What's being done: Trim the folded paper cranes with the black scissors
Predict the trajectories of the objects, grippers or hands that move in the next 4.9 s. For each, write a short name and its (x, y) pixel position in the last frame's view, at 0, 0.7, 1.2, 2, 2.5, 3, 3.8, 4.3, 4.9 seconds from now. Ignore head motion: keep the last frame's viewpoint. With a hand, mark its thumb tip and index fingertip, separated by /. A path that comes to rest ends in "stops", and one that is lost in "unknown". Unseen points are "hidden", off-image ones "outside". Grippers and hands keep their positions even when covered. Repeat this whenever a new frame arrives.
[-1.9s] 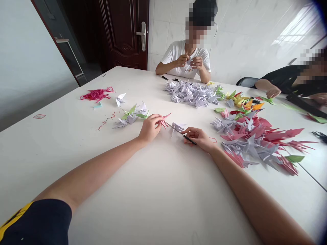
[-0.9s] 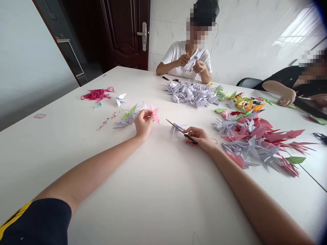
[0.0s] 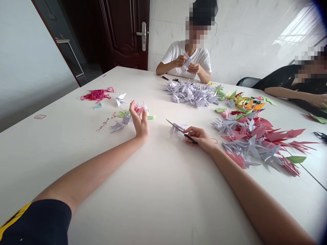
black-handled scissors: (182, 132) (186, 128) (190, 126) (189, 127) (185, 131) (186, 130) stops
pale lavender paper crane: (177, 130) (177, 130) (179, 129) (166, 122) (167, 122) (167, 122) (164, 121) stops
left hand: (145, 109)/(134, 99) (170, 130)/(174, 117) (177, 139)/(183, 126) (165, 123)/(164, 123) (165, 123)/(167, 124) (167, 124)/(166, 124) (163, 120)/(164, 120) (165, 118)/(164, 122) (167, 121)/(162, 123)
right hand: (184, 137)/(183, 134) (189, 133)/(186, 131) (193, 129)/(191, 128) (192, 131)/(189, 130) (187, 137)/(185, 133) (188, 136)/(187, 132) stops

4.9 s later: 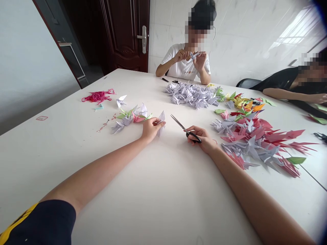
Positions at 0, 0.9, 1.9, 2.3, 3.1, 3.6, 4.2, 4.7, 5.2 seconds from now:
black-handled scissors: (185, 130) (185, 130) (182, 135) stops
left hand: (166, 122)/(162, 124) (164, 122)/(164, 124) (164, 126)/(165, 124) (161, 124)/(163, 121) (160, 123)/(164, 121) (163, 126)/(169, 124) stops
right hand: (188, 135)/(186, 133) (188, 136)/(186, 133) (184, 141)/(183, 138) (185, 140)/(183, 136) (186, 140)/(183, 138) stops

